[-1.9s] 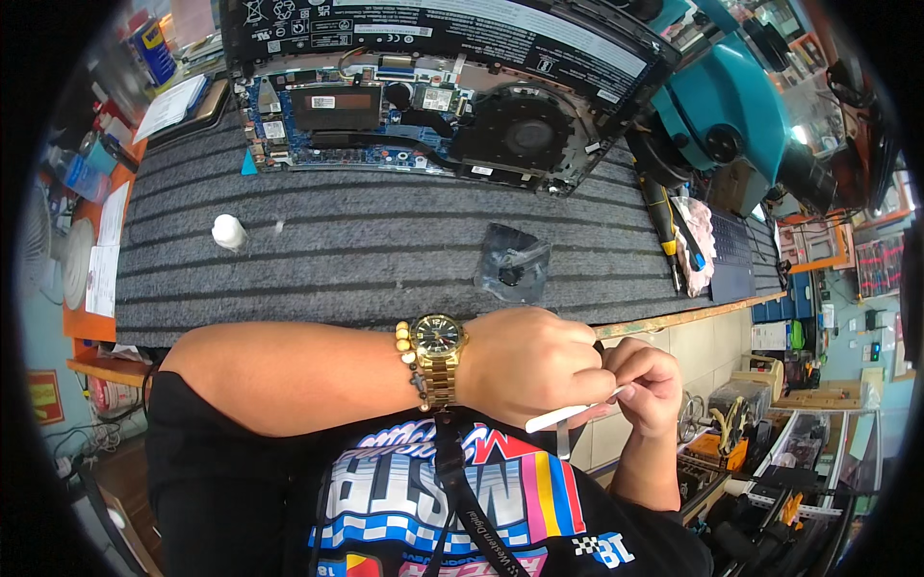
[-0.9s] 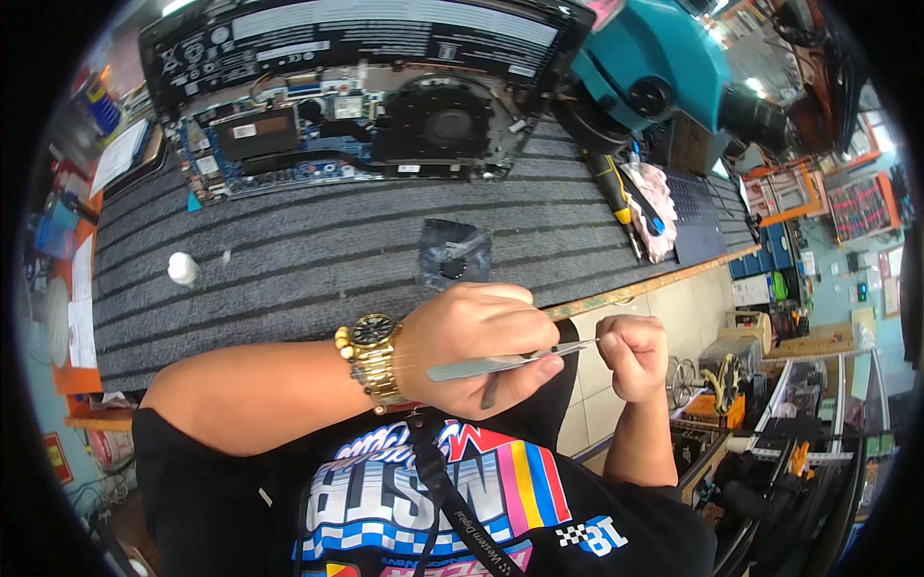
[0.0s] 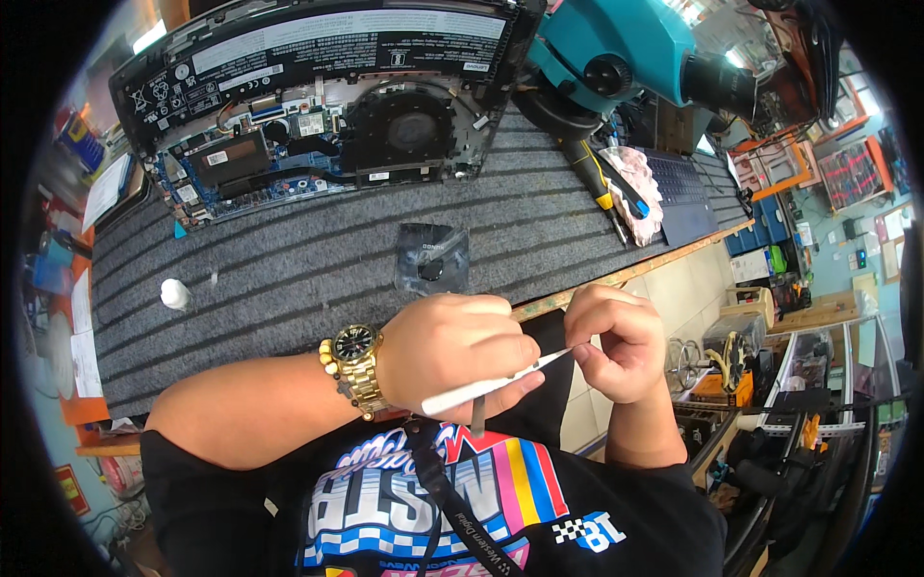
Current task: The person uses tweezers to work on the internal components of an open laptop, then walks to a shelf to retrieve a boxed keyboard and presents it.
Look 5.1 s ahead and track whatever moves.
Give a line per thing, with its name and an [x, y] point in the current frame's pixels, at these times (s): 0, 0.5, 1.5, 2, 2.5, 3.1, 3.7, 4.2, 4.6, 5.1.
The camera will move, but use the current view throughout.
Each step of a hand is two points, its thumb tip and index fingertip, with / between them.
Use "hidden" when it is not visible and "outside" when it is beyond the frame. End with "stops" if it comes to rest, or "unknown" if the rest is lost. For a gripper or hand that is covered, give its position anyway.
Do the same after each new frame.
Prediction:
long metal tweezers: [494, 384] [518, 410] [516, 341] [548, 185] [543, 191] [529, 198] [533, 188] stops
short dark flat metal tool: [478, 414] hidden hidden [395, 194] [371, 204] [342, 216] [379, 199] [390, 195] [395, 205] hidden
left hand: [531, 373]/[519, 362] [530, 410]/[523, 389] [527, 342]/[514, 322] [417, 193]/[421, 190] [413, 186]/[400, 192] [370, 209]/[367, 206] [410, 197]/[412, 187] [417, 200]/[410, 190] [416, 201]/[411, 195] [417, 203]/[409, 198]
right hand: [574, 348]/[576, 343] [578, 378]/[582, 376] [539, 344]/[550, 331] [503, 185]/[506, 172] [497, 189]/[500, 177] [495, 192]/[501, 183] [503, 187]/[500, 168] [506, 179]/[515, 178] [502, 184]/[501, 174] [498, 185]/[501, 175]

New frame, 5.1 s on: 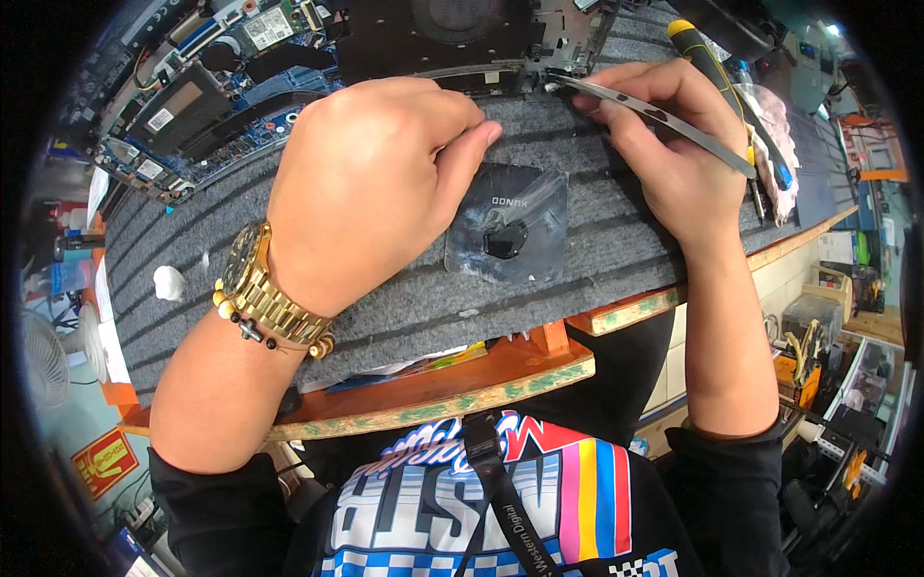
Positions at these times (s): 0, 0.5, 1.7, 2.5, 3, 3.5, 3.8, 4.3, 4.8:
long metal tweezers: [660, 117] [660, 142] [648, 139] [637, 153] [630, 155] [629, 158] [632, 160] [616, 165] [618, 166]
right hand: [610, 108]/[615, 94] [602, 119]/[614, 112] [595, 114]/[602, 107] [591, 120]/[600, 116] [583, 124]/[590, 117] [587, 126]/[595, 119] [590, 124]/[597, 118] [577, 127]/[582, 122] [580, 131]/[585, 121]

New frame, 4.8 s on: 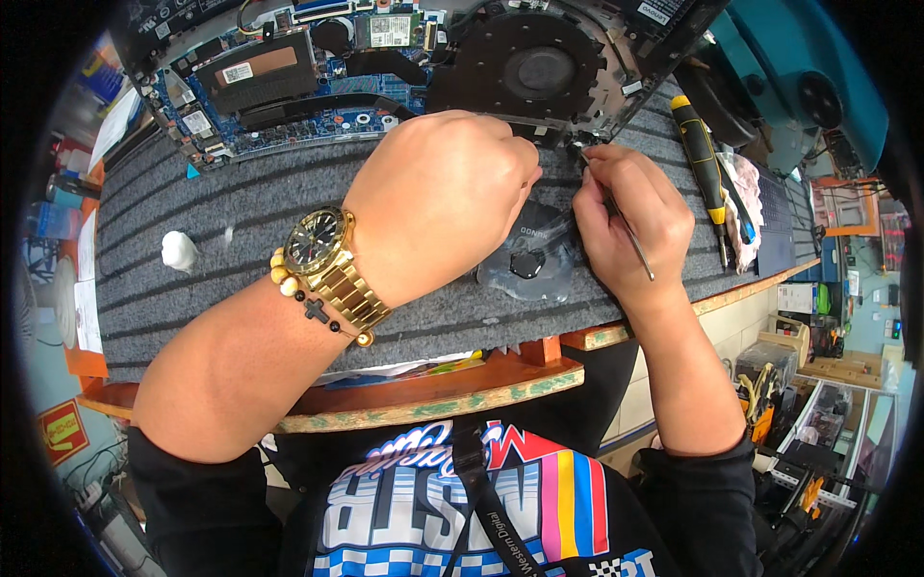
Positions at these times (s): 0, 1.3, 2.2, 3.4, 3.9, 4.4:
long metal tweezers: [618, 215] [620, 208] [627, 200] [640, 202] stops

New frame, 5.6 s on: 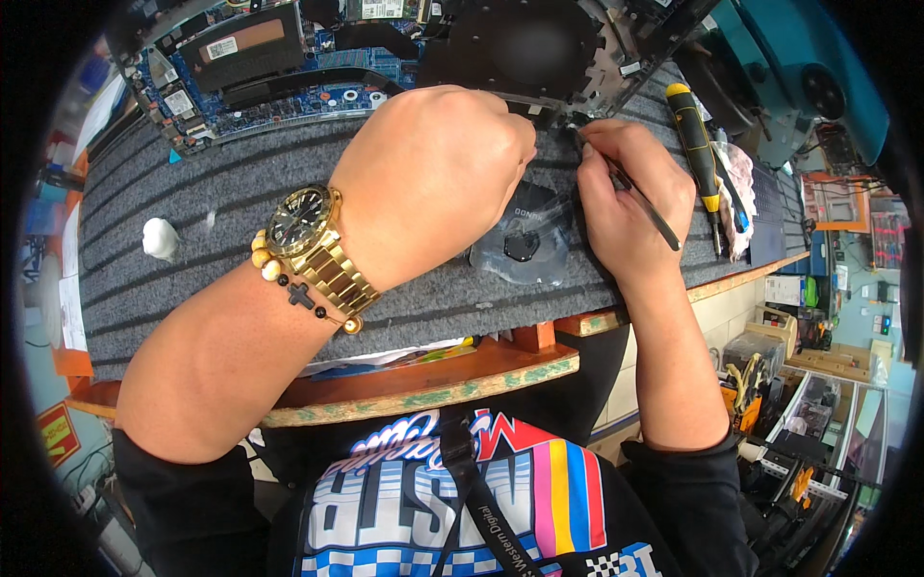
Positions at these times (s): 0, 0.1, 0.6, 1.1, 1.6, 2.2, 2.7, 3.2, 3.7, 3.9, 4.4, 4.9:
long metal tweezers: [628, 185] [627, 188] [637, 184] [635, 182] [632, 183] [633, 186] [647, 182] [643, 178] [641, 184] [641, 181] [637, 186] [631, 200]

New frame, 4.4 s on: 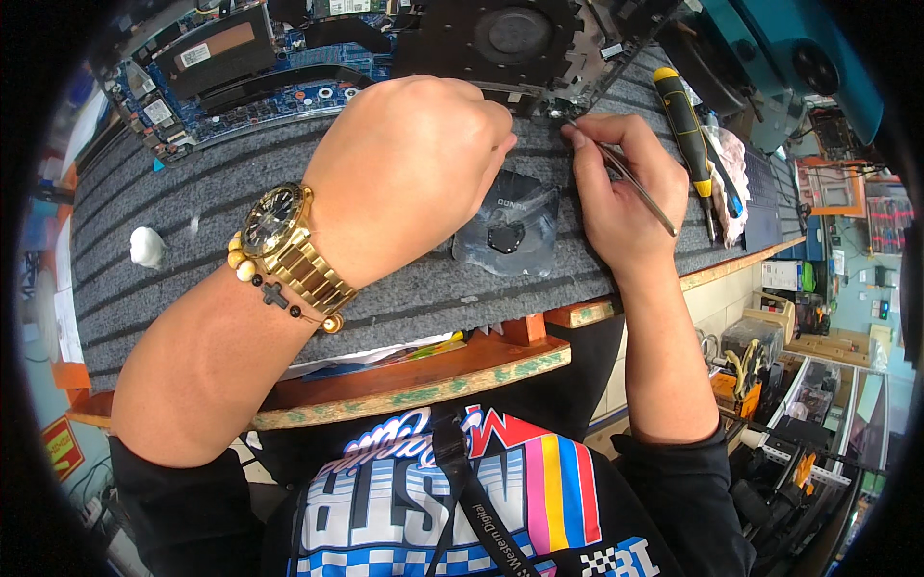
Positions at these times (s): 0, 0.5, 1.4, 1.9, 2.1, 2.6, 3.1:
long metal tweezers: [624, 172] [618, 186] [621, 172] [634, 174] [632, 171] [637, 168] [640, 162]

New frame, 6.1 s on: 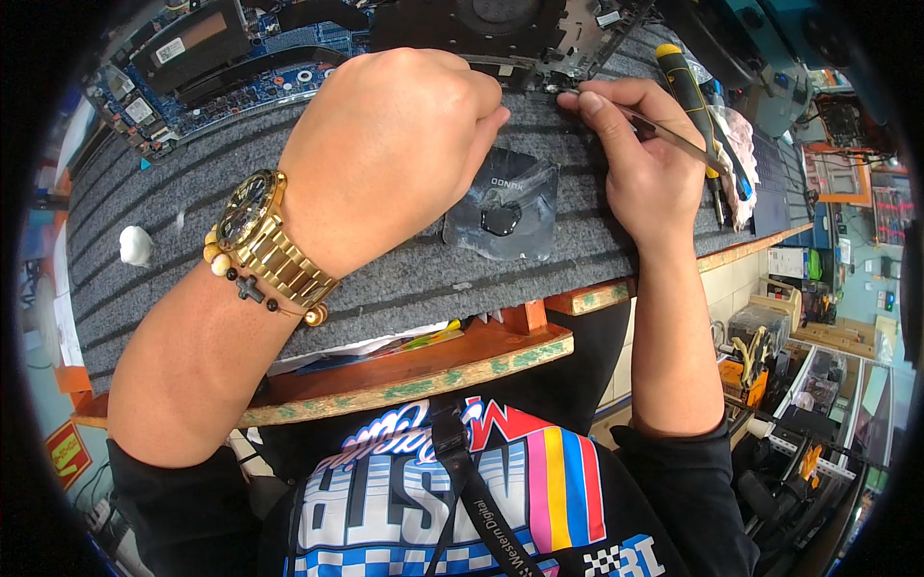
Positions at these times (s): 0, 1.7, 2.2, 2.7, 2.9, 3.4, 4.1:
long metal tweezers: [650, 125] [655, 127] [647, 130] [640, 137] [636, 142] [629, 145] [627, 144]

